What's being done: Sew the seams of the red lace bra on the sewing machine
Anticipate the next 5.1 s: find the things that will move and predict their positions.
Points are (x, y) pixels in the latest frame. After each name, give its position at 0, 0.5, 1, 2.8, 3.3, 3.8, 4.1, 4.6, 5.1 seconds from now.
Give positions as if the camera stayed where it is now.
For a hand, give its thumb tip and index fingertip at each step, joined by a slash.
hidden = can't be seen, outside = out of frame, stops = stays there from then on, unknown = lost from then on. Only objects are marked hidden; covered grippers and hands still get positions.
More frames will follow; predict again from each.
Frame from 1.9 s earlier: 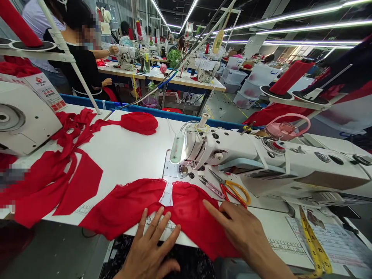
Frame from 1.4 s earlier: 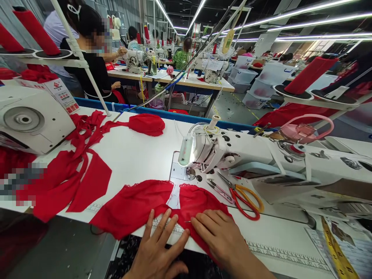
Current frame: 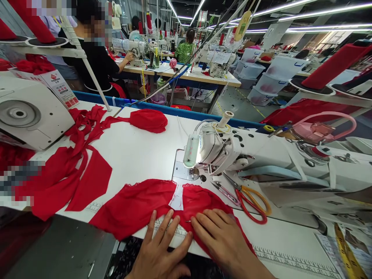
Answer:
red lace bra: (176, 208) (176, 208) (178, 220) (178, 244) (180, 240) (177, 241) outside (197, 265) (190, 222)
pink-handled awl: hidden hidden hidden hidden (260, 243) (271, 245) (278, 247) (291, 251) hidden
left hand: (193, 266)/(192, 234) (193, 266)/(194, 235) (149, 239)/(159, 228) (143, 237)/(139, 238) (141, 235)/(136, 236) outside outside/(214, 274) (141, 233)/(138, 229) (131, 180)/(137, 178)
right hand: (203, 228)/(190, 221) (207, 220)/(194, 219) (220, 263)/(207, 252) unknown

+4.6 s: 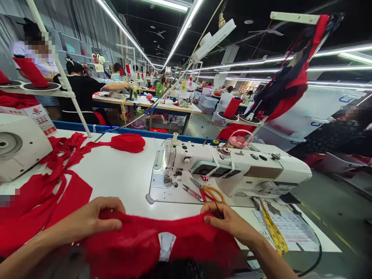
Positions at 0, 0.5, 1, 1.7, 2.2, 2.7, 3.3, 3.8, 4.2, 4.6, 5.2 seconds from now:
red lace bra: (166, 236) (159, 205) (158, 210) (159, 211) (162, 210) (164, 202) (162, 202) (155, 209) (156, 213) stops
left hand: (123, 223)/(120, 225) (116, 184)/(120, 183) (126, 243)/(133, 233) (184, 246)/(185, 230) (167, 255)/(169, 241) (144, 245)/(141, 229) (130, 240)/(132, 224) (122, 242)/(128, 230) (132, 235)/(145, 227) (143, 221)/(150, 202) (144, 221)/(150, 200)
right hand: (204, 217)/(206, 220) (207, 202)/(198, 197) (208, 240)/(194, 232) (195, 227)/(184, 213) (195, 228)/(187, 214) (151, 220)/(133, 219) (145, 222)/(131, 212) (179, 240)/(175, 224) (183, 231)/(169, 222) (167, 223)/(164, 202) (167, 225)/(165, 202)

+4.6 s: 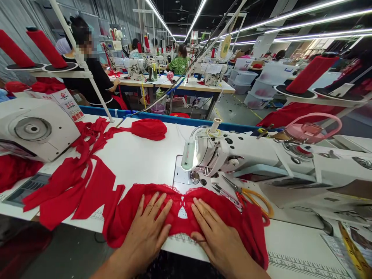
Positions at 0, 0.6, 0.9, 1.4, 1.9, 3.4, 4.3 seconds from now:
left hand: (166, 221)/(174, 201) (167, 221)/(174, 199) (165, 219)/(177, 202) (168, 238)/(180, 222) (176, 249)/(181, 220) (177, 213)/(186, 210) (175, 205)/(186, 194)
right hand: (194, 230)/(191, 204) (194, 232)/(191, 204) (194, 231)/(192, 204) (194, 232)/(191, 205) (193, 232)/(191, 205) (196, 213)/(186, 205) (191, 219)/(186, 193)

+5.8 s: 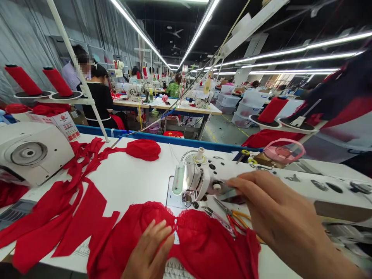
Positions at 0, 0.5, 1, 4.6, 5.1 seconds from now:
pink-handled awl: hidden (245, 119) (210, 126) stops
right hand: (246, 190)/(225, 186) (218, 140)/(208, 146) (189, 224)/(180, 224) unknown

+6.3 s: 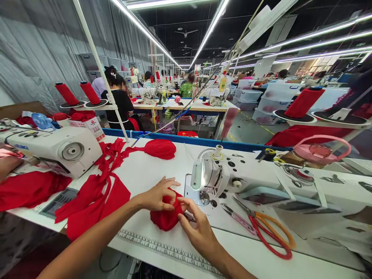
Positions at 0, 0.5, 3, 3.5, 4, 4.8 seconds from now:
red lace cup piece: (166, 212) (162, 227) (150, 181) (153, 224) outside outside
red lace cup piece: hidden hidden (134, 141) (88, 222) outside outside
left hand: (175, 208)/(174, 205) (175, 217)/(167, 214) (127, 129)/(127, 125) (89, 189)/(94, 177) outside outside
right hand: (180, 214)/(176, 201) (181, 218)/(178, 209) (195, 222)/(182, 213) (163, 268)/(161, 253) outside outside

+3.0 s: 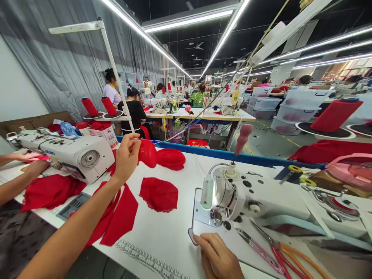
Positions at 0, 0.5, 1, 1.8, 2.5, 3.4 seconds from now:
scissors with red and yellow handles: (285, 257) (285, 257) (285, 257) (285, 257) (289, 261) outside
red lace cup piece: (159, 194) (160, 242) outside outside outside outside
red lace cup piece: (145, 153) (98, 233) outside outside outside outside
left hand: (139, 140)/(140, 137) (101, 199)/(107, 187) outside outside outside outside
right hand: (205, 247)/(191, 233) outside/(166, 278) outside outside outside outside

